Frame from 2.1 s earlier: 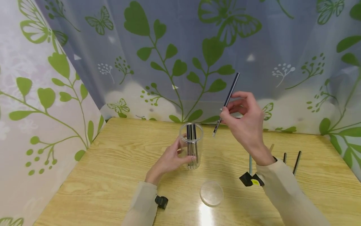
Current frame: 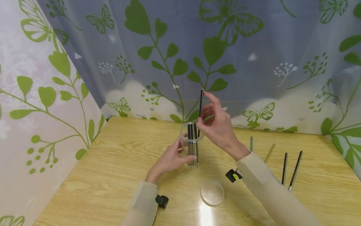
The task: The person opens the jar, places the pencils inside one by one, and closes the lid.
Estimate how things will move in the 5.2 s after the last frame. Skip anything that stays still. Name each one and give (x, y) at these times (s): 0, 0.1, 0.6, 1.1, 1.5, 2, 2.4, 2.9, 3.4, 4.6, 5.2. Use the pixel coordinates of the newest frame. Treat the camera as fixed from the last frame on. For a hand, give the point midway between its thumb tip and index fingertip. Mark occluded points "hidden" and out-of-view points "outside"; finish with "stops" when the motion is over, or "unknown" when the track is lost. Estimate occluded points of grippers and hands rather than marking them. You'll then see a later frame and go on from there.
black striped pencil: (200, 116) (200, 115) (197, 129) (194, 142) (191, 146) (191, 147) hidden hidden hidden hidden hidden
green pencil: (252, 147) (252, 147) (252, 147) (252, 147) (252, 147) (252, 147) (252, 147) (252, 147) (252, 147) (252, 147) (251, 156)
right hand: (201, 108) (202, 107) (196, 114) (189, 126) (188, 130) (189, 130) (192, 131) (207, 128) (228, 128) (247, 141) (247, 144)

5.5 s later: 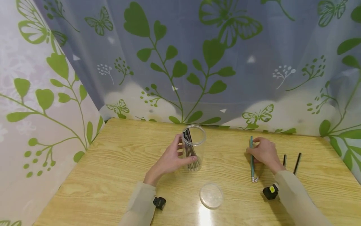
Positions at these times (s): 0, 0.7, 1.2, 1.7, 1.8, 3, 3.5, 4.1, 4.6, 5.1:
green pencil: (252, 159) (257, 146) (261, 135) (257, 125) (256, 121) (235, 114) (223, 119) (211, 128) (206, 139) (202, 144)
right hand: (247, 144) (253, 130) (254, 121) (255, 112) (256, 109) (242, 107) (226, 110) (208, 117) (198, 126) (194, 130)

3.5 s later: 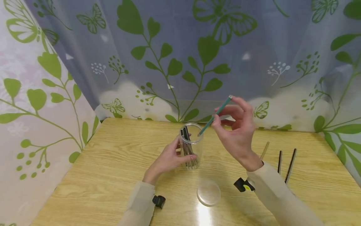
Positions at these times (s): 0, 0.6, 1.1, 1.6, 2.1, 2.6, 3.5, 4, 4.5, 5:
green pencil: (214, 117) (202, 125) (196, 137) (193, 143) (191, 146) hidden hidden hidden hidden hidden
right hand: (221, 108) (203, 115) (193, 124) (190, 128) (189, 133) (191, 132) (220, 133) (239, 135) (261, 142) (274, 151)

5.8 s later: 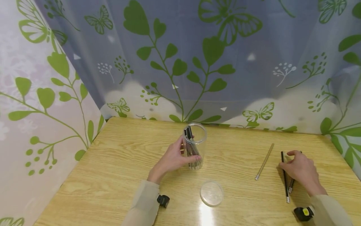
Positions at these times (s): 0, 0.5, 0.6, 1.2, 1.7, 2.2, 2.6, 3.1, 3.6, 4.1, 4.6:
black pencil with silver end: (285, 177) (287, 173) (286, 170) (287, 164) (287, 157) (285, 141) (285, 131) (274, 122) (265, 116) (251, 109) (239, 107)
right hand: (279, 157) (281, 153) (281, 152) (279, 145) (281, 136) (282, 125) (278, 116) (270, 109) (262, 106) (250, 100) (240, 99)

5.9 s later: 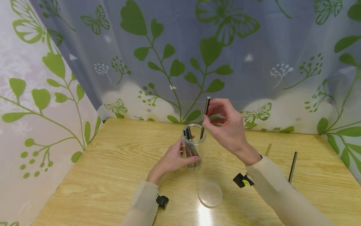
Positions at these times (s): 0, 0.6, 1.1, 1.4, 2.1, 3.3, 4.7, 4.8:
black pencil with silver end: (205, 119) (200, 126) (198, 130) (195, 138) (192, 147) hidden hidden hidden
right hand: (206, 112) (199, 116) (195, 120) (192, 126) (190, 137) (203, 133) (256, 143) (258, 144)

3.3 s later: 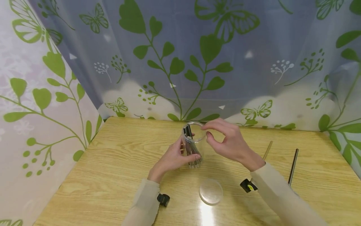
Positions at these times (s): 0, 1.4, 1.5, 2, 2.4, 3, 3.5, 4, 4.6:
black striped pencil with silver end: (293, 169) (293, 169) (293, 169) (293, 169) (293, 169) (292, 171) (293, 171) (292, 164) (293, 152)
right hand: (204, 131) (257, 140) (259, 141) (274, 147) (283, 150) (289, 154) (288, 155) (288, 149) (289, 140)

